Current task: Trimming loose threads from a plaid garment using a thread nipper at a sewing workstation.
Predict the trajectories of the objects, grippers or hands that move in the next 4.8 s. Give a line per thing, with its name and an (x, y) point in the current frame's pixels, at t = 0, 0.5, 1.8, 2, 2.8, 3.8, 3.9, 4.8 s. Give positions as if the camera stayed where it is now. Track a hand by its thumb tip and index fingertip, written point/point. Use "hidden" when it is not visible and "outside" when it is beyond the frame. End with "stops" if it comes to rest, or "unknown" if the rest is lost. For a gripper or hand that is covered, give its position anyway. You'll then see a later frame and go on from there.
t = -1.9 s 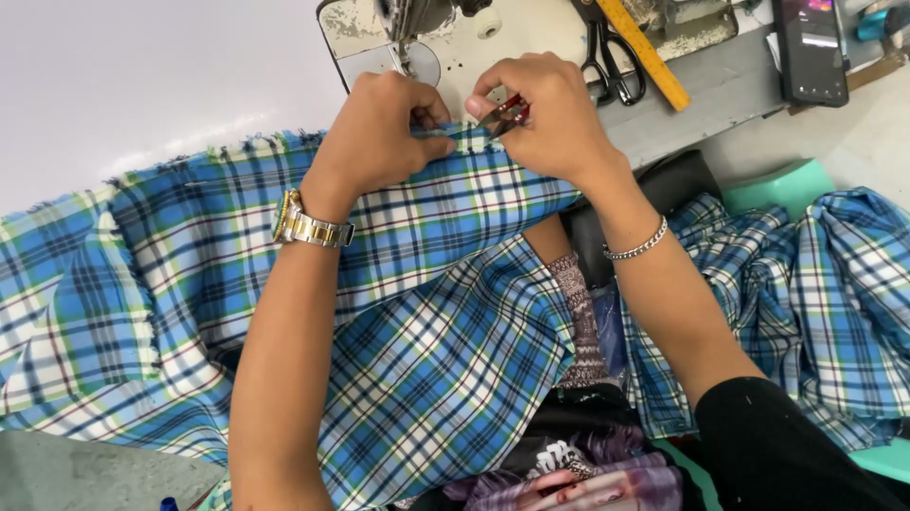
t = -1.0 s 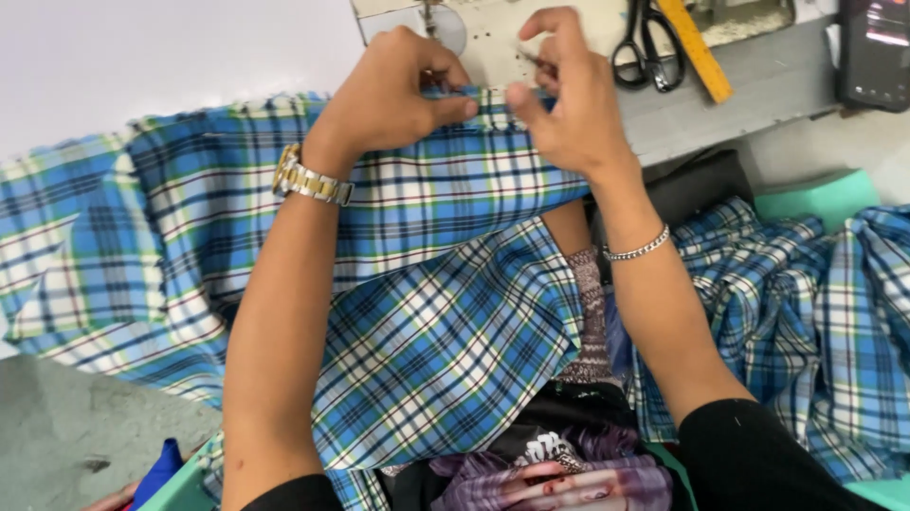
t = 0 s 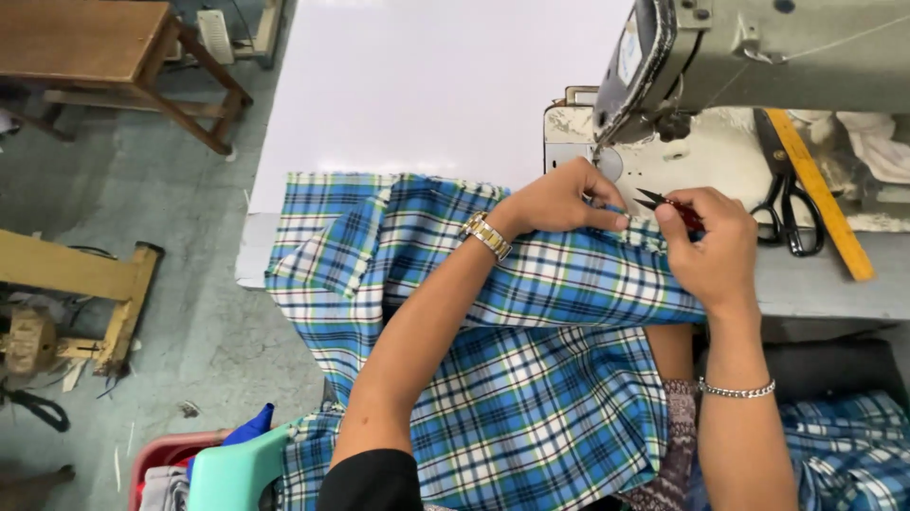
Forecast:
red thread nipper: (674, 210) (674, 213) (673, 221) (667, 221) (666, 224) (675, 222) (672, 223) (666, 227)
left hand: (633, 225)/(623, 234) (628, 227)/(621, 234) (642, 221)/(645, 212) (640, 228)/(642, 218) (636, 232)/(642, 220) (630, 224)/(629, 221) stops
right hand: (659, 206)/(663, 205) (660, 211)/(664, 209) (654, 221)/(665, 215) (649, 223)/(661, 216) (645, 226)/(662, 220) (656, 226)/(671, 226) (655, 226)/(667, 229) (648, 230)/(665, 234)

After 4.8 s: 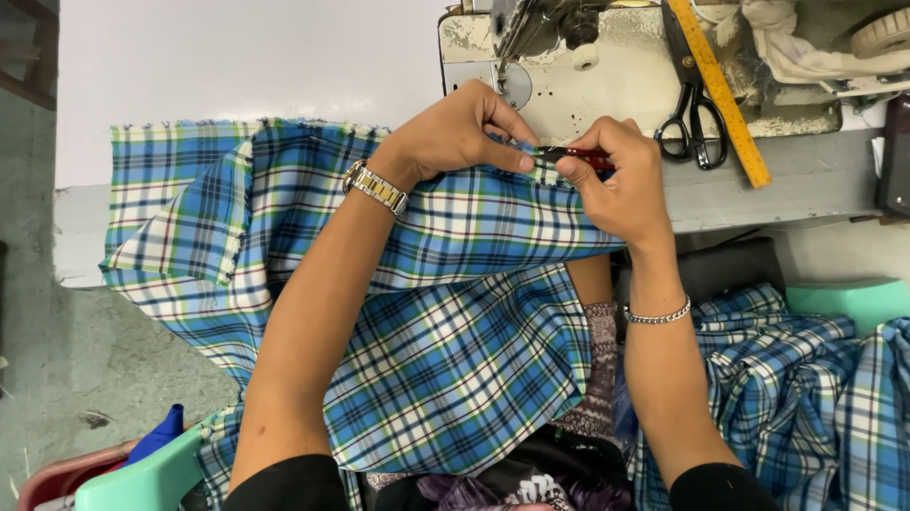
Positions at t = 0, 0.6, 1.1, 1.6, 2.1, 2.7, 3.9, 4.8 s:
left hand: (537, 170)/(541, 158) (539, 173)/(537, 166) (541, 168)/(539, 163) (539, 166)/(509, 175) (542, 174)/(512, 179) (549, 165)/(511, 173) (551, 164)/(503, 169) (550, 169)/(519, 172)

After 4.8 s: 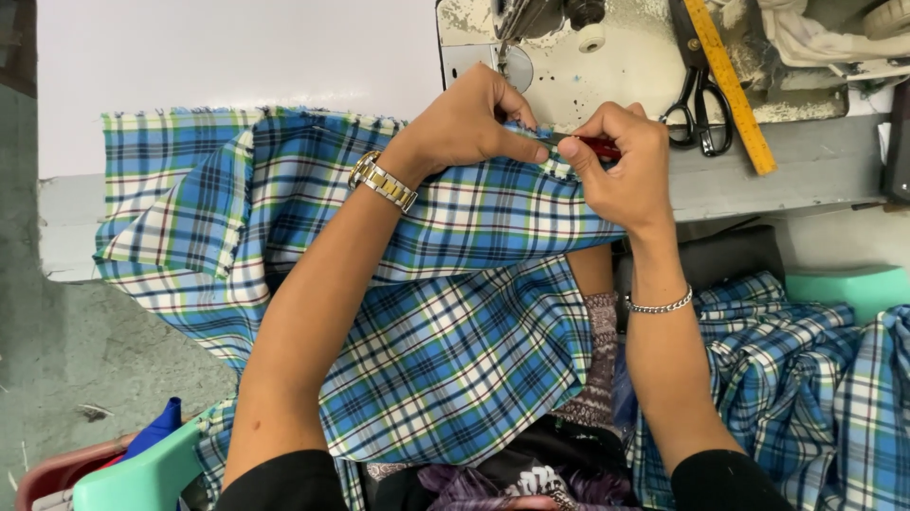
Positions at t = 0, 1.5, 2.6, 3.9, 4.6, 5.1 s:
right hand: (560, 142)/(581, 155) (545, 155)/(564, 154) (566, 146)/(578, 166) (562, 144)/(579, 174) stops

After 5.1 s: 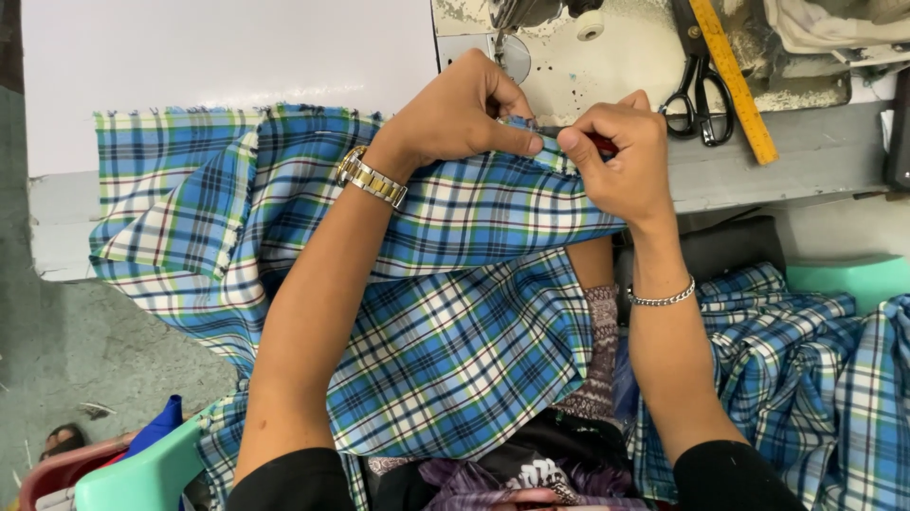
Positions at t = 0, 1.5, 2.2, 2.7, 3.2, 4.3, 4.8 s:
red thread nipper: (589, 139) (588, 133) (636, 146) (590, 108) (555, 144) (547, 171) (551, 168)
blue plaid garment: (374, 265) (384, 266) (396, 298) (421, 307) (432, 315) (414, 326) (411, 324)
left hand: (550, 147)/(515, 154) (548, 138)/(531, 144) (517, 158)/(510, 156) (512, 166)/(505, 166) (506, 179)/(509, 169) (508, 185)/(480, 197) (506, 184)/(483, 187)
right hand: (556, 135)/(573, 161) (561, 139)/(579, 150) (609, 153)/(618, 147) (561, 96)/(561, 117) (539, 159)/(537, 143) (523, 190)/(530, 177) (521, 178)/(535, 179)

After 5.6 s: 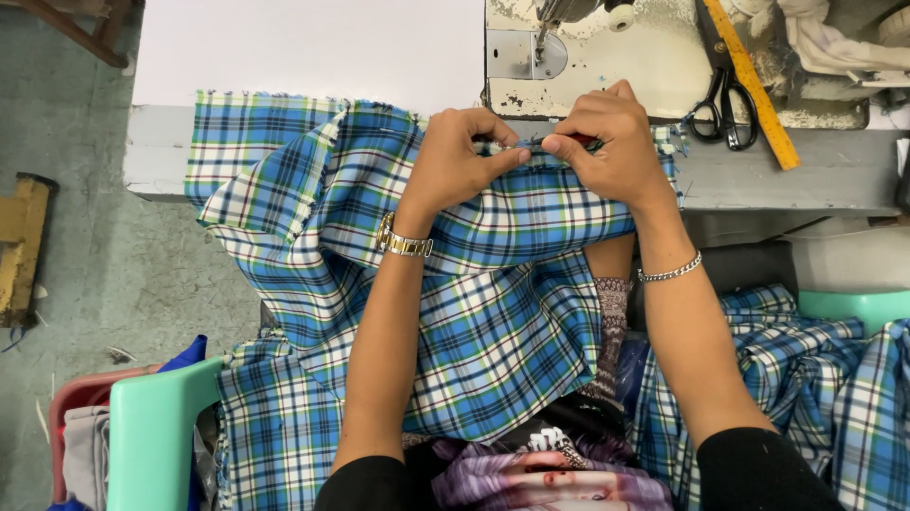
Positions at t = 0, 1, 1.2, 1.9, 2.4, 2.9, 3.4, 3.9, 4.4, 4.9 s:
left hand: (532, 150)/(516, 152) (525, 150)/(515, 142) (527, 150)/(513, 140) (531, 148)/(513, 144) (532, 149)/(514, 145) (525, 142)/(514, 134) stops

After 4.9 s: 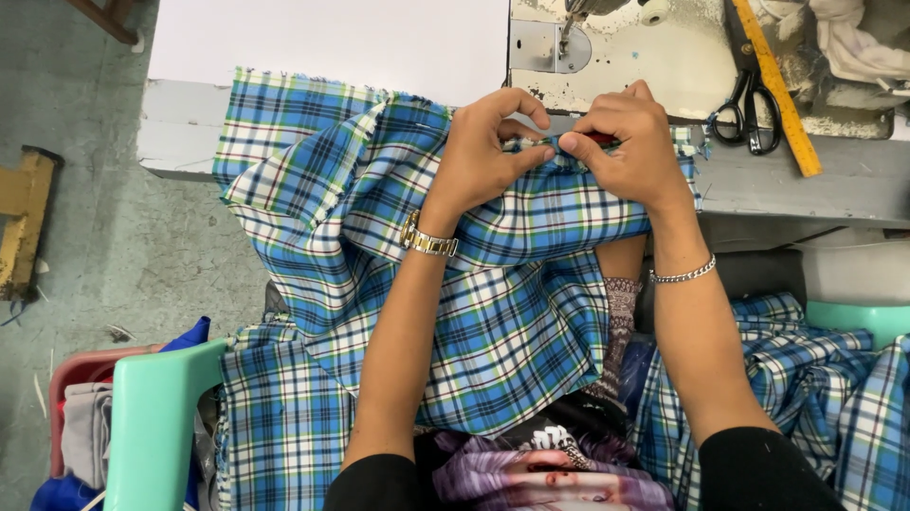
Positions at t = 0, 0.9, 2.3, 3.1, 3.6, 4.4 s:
blue plaid garment: (441, 258) (440, 260) (446, 263) (441, 257) (442, 257) (458, 272)
left hand: (559, 147)/(544, 128) (560, 149)/(549, 128) (547, 142)/(547, 130) (540, 133)/(517, 151) (547, 134)/(519, 152) (559, 142)/(525, 162)
right hand: (557, 141)/(574, 153) (555, 145)/(577, 156) (563, 138)/(578, 146) (569, 138)/(573, 143) (570, 135)/(580, 147) (578, 143)/(587, 153)

